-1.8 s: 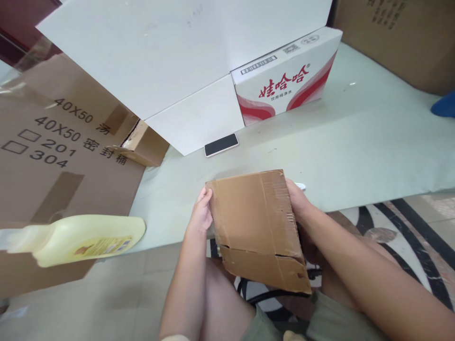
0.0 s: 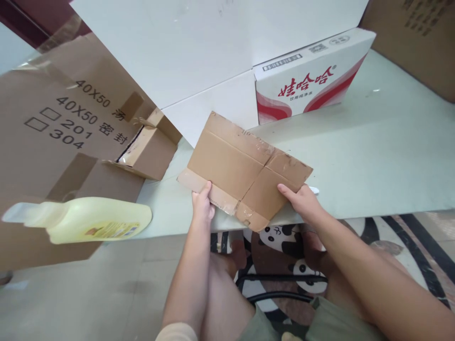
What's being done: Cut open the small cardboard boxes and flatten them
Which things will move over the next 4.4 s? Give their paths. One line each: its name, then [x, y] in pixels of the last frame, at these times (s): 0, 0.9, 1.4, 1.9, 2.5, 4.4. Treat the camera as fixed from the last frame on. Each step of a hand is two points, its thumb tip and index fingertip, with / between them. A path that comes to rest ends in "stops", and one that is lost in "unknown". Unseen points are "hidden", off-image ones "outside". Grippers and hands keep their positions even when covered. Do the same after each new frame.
small brown cardboard box: [243, 171] [338, 148] outside [389, 48] stops
small brown cardboard box: [146, 152] [146, 152] [146, 152] [146, 152] [149, 153] [229, 200]
left hand: [210, 181]/[201, 176] [194, 182]/[208, 184] [193, 180]/[206, 183] [185, 181]/[195, 184] [159, 195]/[162, 197] [200, 174]/[188, 170]
right hand: [276, 184]/[276, 181] [327, 174]/[326, 178] [447, 84]/outside [271, 143]/[269, 140] [131, 177]/[127, 176] [265, 219]/[268, 232]

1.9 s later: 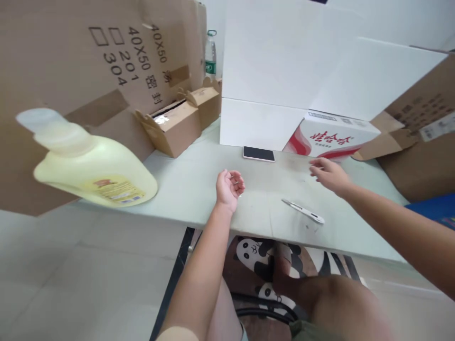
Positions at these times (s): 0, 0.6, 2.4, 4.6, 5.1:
small brown cardboard box: [173, 128] [177, 125] [254, 202] [242, 165] [241, 164]
white utility knife: [304, 211] [304, 211] [304, 211] [304, 211] [303, 195]
left hand: [226, 168]/[237, 174] [191, 170]/[198, 173] [246, 168]/[235, 159] [245, 175]/[245, 171] unknown
right hand: [309, 168]/[309, 165] [160, 139]/[153, 136] [314, 225]/[315, 237] [313, 199]/[302, 190] [307, 200]/[302, 204]

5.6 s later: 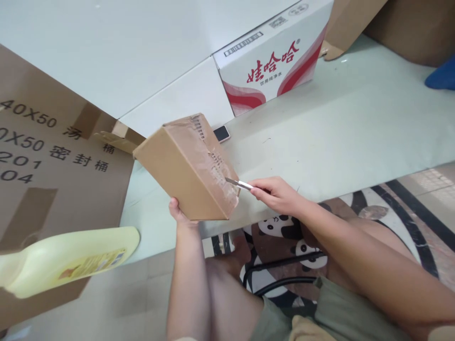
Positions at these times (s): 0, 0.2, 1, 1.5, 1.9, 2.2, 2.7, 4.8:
small brown cardboard box: [192, 170] [191, 170] [197, 167] [188, 167] [198, 166] [199, 165] [184, 164] [212, 178]
right hand: [250, 190]/[247, 198] [250, 191]/[248, 199] [255, 192]/[256, 202] [253, 192]/[251, 200] [252, 190]/[256, 200] [254, 190]/[256, 198] [250, 192]/[245, 199] [260, 206]/[248, 188]

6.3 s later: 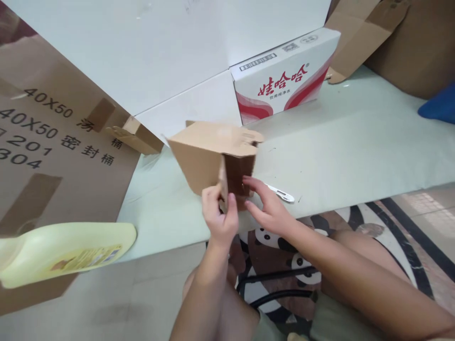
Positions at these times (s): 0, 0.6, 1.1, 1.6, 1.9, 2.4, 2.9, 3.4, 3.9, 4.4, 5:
small brown cardboard box: [215, 161] [238, 163] [243, 182] [239, 178] [237, 176] [245, 176] [248, 183] [212, 142] [215, 142] [268, 102] [341, 48]
left hand: [230, 194]/[226, 187] [262, 202]/[262, 185] [203, 185]/[203, 184] [212, 195]/[208, 188] [211, 192]/[205, 184] [206, 188]/[206, 187] [213, 197]/[211, 188] [199, 186]/[193, 179] [202, 186]/[200, 180] [219, 186]/[222, 190] [201, 190]/[209, 196]
right hand: [246, 203]/[240, 184] [256, 184]/[252, 178] [272, 171]/[267, 162] [272, 175]/[266, 171] [271, 177]/[268, 172] [279, 173]/[271, 170] [278, 168]/[287, 149] [258, 193]/[257, 191] [264, 210]/[251, 197] unknown

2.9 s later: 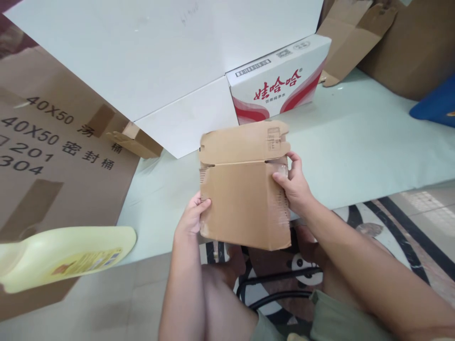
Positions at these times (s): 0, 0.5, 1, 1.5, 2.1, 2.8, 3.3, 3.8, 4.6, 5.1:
small brown cardboard box: [245, 185] [210, 145] [214, 144] [269, 103] [344, 47] stops
small brown cardboard box: [137, 141] [137, 141] [137, 141] [137, 141] [137, 141] [137, 141] [132, 147] [193, 227] [201, 215] [210, 211]
left hand: [210, 200]/[209, 190] [196, 189]/[191, 182] [199, 190]/[198, 183] [216, 189]/[220, 193] [199, 193]/[206, 199] [151, 209]/[160, 212] [139, 210]/[143, 214] [137, 212]/[127, 208] [127, 204]/[153, 212] [181, 195]/[187, 189]
right hand: [273, 171]/[282, 152] [254, 195]/[253, 193] [259, 212]/[248, 200] unknown

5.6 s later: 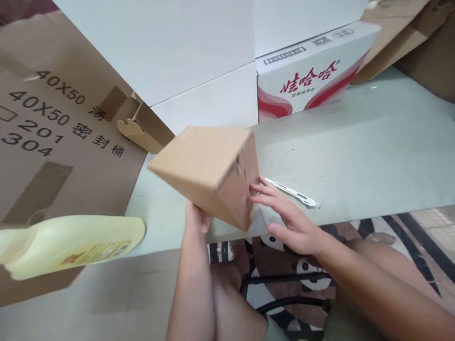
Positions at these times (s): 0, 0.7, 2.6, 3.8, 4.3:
small brown cardboard box: [210, 173] [223, 164] hidden [243, 178] [243, 177]
white utility knife: [290, 192] [284, 189] [291, 177] [300, 187] [300, 187]
left hand: [195, 186]/[210, 186] [202, 183]/[215, 173] unknown
right hand: [263, 226]/[249, 194] [291, 193]/[290, 192] [291, 183]/[283, 174] [271, 218]/[262, 200] [263, 224]/[250, 218]

